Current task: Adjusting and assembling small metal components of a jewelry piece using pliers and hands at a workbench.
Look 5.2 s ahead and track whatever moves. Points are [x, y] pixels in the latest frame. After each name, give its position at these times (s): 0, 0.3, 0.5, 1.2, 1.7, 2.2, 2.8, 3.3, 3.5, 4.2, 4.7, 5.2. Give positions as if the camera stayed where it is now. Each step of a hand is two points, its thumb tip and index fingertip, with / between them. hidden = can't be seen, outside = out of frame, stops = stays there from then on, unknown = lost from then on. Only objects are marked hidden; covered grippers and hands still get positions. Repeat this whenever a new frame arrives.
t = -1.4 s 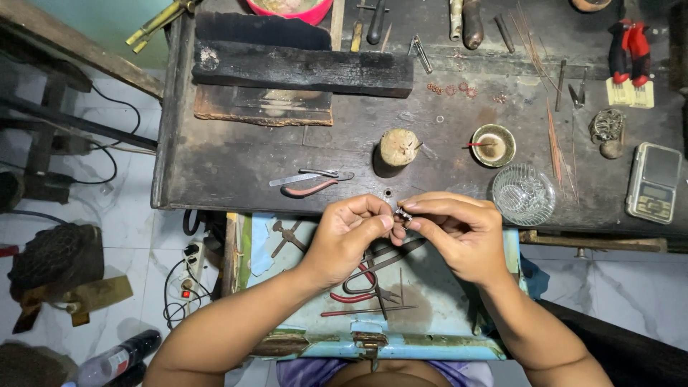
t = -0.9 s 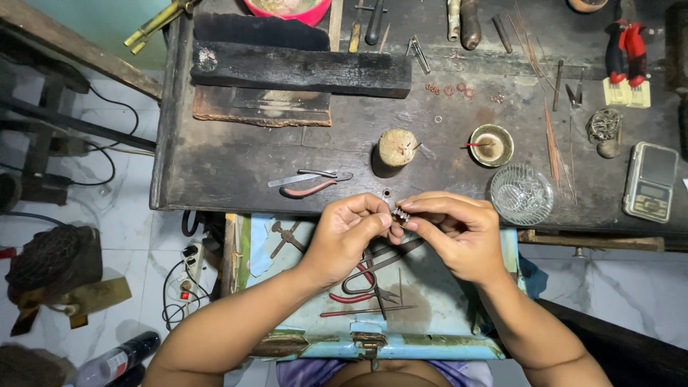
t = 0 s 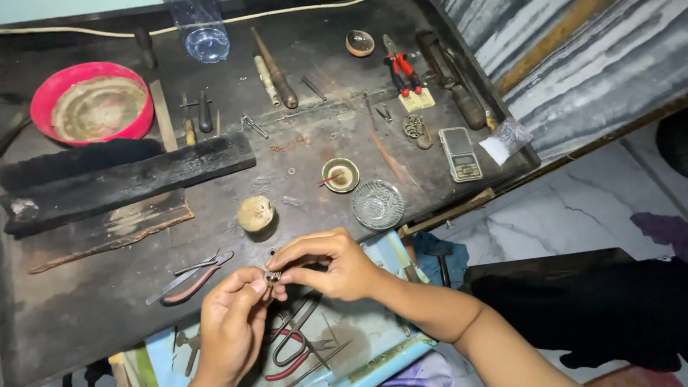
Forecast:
small ornate metal jewelry piece: [272, 276] [273, 277] [275, 278] [275, 277] [276, 282] [283, 286] [284, 286] [283, 291] [282, 292] [278, 280] stops
left hand: [260, 284]/[268, 282] [259, 284]/[267, 283] [266, 285]/[271, 286] [269, 283]/[272, 281] [273, 286]/[276, 285] [274, 293]/[275, 290] [273, 293]/[272, 292] [275, 295]/[273, 296] [272, 298]/[271, 299] [270, 289]/[260, 280] stops
right hand: [278, 277]/[271, 268] [280, 277]/[274, 268] [279, 277]/[274, 270] [277, 276]/[274, 271] [277, 281]/[276, 279] [286, 283]/[289, 279] [289, 282]/[292, 281] [291, 287]/[293, 287] [292, 287]/[293, 288] [288, 273]/[287, 267] stops

